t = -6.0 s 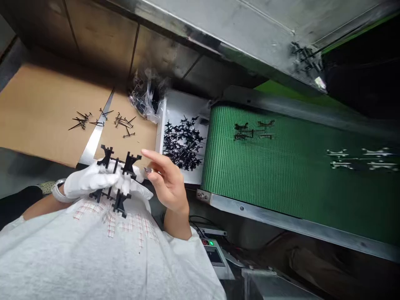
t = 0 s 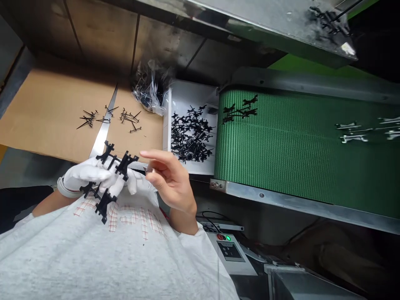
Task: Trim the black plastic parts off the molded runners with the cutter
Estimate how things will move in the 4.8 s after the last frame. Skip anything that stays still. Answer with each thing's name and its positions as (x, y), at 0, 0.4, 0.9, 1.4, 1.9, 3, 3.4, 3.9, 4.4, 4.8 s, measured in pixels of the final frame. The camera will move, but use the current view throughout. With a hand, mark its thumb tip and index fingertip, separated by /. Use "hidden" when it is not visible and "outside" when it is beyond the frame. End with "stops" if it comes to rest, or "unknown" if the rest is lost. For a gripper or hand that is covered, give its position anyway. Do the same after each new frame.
black plastic molded runner: hidden (116, 173) (119, 176) (123, 162) (129, 163) (121, 149) (123, 147) (128, 150) (136, 148) (135, 164)
slim metal cutter: (146, 168) (142, 175) (150, 163) (154, 181) (153, 181) (162, 167) (150, 177) (150, 171) (168, 153) (164, 147)
right hand: (144, 177)/(138, 157) (137, 186)/(132, 170) (147, 173)/(140, 163) (147, 190)/(143, 166) (150, 190)/(136, 175) (162, 170)/(150, 160) (147, 185)/(135, 172) (150, 178)/(144, 169) (156, 140)/(153, 138) (141, 142)/(140, 139)

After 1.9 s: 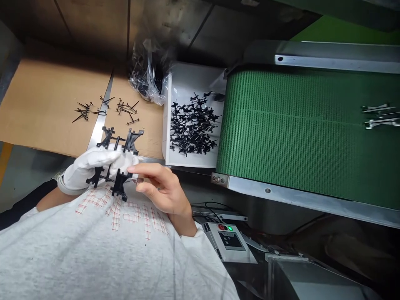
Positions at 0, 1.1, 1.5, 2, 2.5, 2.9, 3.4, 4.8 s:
black plastic molded runner: (114, 160) (104, 145) (105, 143) (111, 146) (126, 142) (124, 160) (126, 169) (102, 172)
slim metal cutter: (139, 179) (150, 164) (137, 175) (136, 169) (160, 147) (155, 141) (151, 142) (141, 164)
left hand: (119, 151)/(102, 170) (108, 134)/(103, 162) (111, 132)/(104, 160) (116, 132)/(110, 158) unknown
right hand: (134, 189)/(121, 173) (149, 167)/(137, 156) (132, 183)/(121, 169) (136, 176)/(130, 166) (146, 133)/(144, 131) (129, 137)/(130, 133) (131, 141)/(130, 132) (142, 174)/(133, 154)

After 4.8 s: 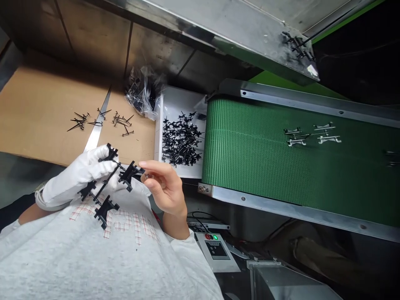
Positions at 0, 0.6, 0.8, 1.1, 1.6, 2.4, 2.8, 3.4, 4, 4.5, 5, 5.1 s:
black plastic molded runner: (107, 182) (99, 179) (101, 178) (104, 182) (110, 171) (116, 166) (119, 169) (120, 171) (119, 169) (119, 161) (124, 154) (125, 153)
slim metal cutter: (145, 176) (147, 173) (143, 175) (149, 165) (137, 179) (135, 184) (135, 187) (135, 189) (139, 189) (140, 191) (144, 178) (154, 182)
black plastic part: (110, 153) (106, 152) (106, 151) (110, 154) (109, 144) (112, 140) (114, 143) (116, 143) (115, 143) (114, 137) (111, 132) (111, 131)
black plastic part: (129, 175) (124, 173) (124, 172) (126, 178) (130, 162) (133, 151) (135, 153) (136, 155) (135, 155) (134, 145) (136, 139) (136, 137)
left hand: (122, 162)/(113, 166) (118, 162)/(108, 164) (119, 160)/(107, 164) (122, 161)/(109, 165) (121, 153)/(104, 159) (124, 144)/(115, 148) (127, 147)/(116, 152) (131, 151)/(117, 152) (130, 151)/(116, 156) (121, 141)/(115, 150) unknown
right hand: (145, 184)/(139, 167) (143, 179)/(139, 161) (140, 184)/(135, 165) (147, 174)/(143, 157) (133, 188)/(132, 171) (133, 197)/(129, 177) (134, 198)/(126, 181) (135, 198)/(124, 183) (137, 195)/(128, 184) (135, 198)/(129, 179) (141, 185)/(135, 173) (142, 178)/(138, 164)

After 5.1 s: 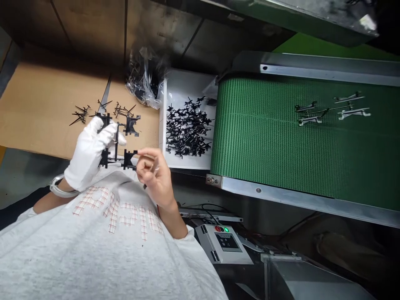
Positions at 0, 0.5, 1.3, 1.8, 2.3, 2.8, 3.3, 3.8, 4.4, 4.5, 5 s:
black plastic molded runner: (117, 142) (122, 139) (124, 146) (121, 151) (115, 130) (107, 105) stops
slim metal cutter: (152, 172) (142, 162) (133, 152) (132, 156) (143, 146) (140, 149) (142, 152) (148, 147) (146, 158) (146, 159) (150, 166)
black plastic part: (103, 120) (112, 128) (122, 139) (111, 136) (107, 121) (106, 95) (98, 95) (119, 138) (128, 168) (130, 170) (133, 178)
black plastic part: (131, 125) (141, 145) (132, 140) (136, 140) (144, 140) (141, 142) stops
left hand: (116, 126)/(112, 134) (118, 130)/(113, 134) (125, 141)/(123, 141) (117, 136)/(117, 139) (110, 123)/(110, 123) (109, 98)/(107, 100) (105, 94)/(106, 99) (130, 121)/(124, 139) (142, 146)/(123, 173) (144, 148)/(124, 174) (150, 158)/(125, 181)
right hand: (137, 168)/(135, 154) (135, 144)/(135, 145) (126, 137)/(131, 145) (129, 134)/(130, 144) (134, 139)/(135, 137) (134, 146)/(138, 143) (134, 147)/(139, 143) (144, 138)/(139, 131) (140, 164)/(134, 142) (140, 166)/(134, 144) (145, 172)/(134, 153)

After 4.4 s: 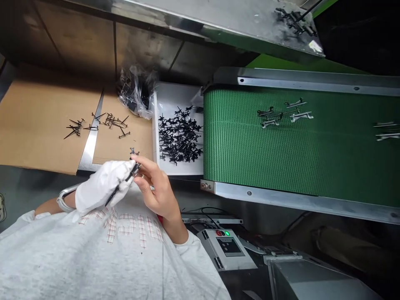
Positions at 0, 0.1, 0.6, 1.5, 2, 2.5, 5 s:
slim metal cutter: (139, 172) (139, 173) (143, 180) (144, 186) (154, 190) (154, 192) (141, 178)
black plastic part: (123, 183) (124, 186) (127, 193) (132, 199) (133, 197) (135, 200) (125, 186)
left hand: (134, 163)/(118, 188) (136, 164)/(119, 189) (142, 174)/(120, 196) (146, 177)/(122, 203) (144, 176)/(124, 203) (145, 177)/(126, 204) (140, 163)/(124, 186)
right hand: (133, 178)/(128, 157) (134, 180)/(127, 159) (138, 186)/(127, 168) (140, 193)/(130, 172) (148, 200)/(137, 170) (145, 194)/(145, 180) (129, 171)/(140, 157)

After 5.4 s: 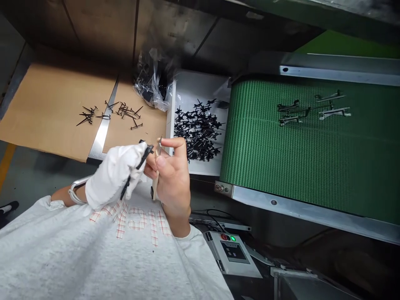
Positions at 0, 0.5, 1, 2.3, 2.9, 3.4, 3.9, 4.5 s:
slim metal cutter: (156, 169) (155, 169) (152, 177) (159, 162) (152, 157) (151, 157) (151, 158) (167, 165)
black plastic part: (136, 171) (134, 164) (137, 156) (149, 156) (141, 157) (139, 157) (143, 155) (145, 150)
left hand: (154, 144)/(130, 174) (147, 137)/(125, 170) unknown
right hand: (152, 157)/(160, 146) (158, 156)/(163, 146) (119, 184)/(132, 160) (140, 168)/(150, 143) (153, 158)/(144, 140) (144, 162)/(149, 151) (147, 162)/(145, 144) (138, 162)/(147, 141)

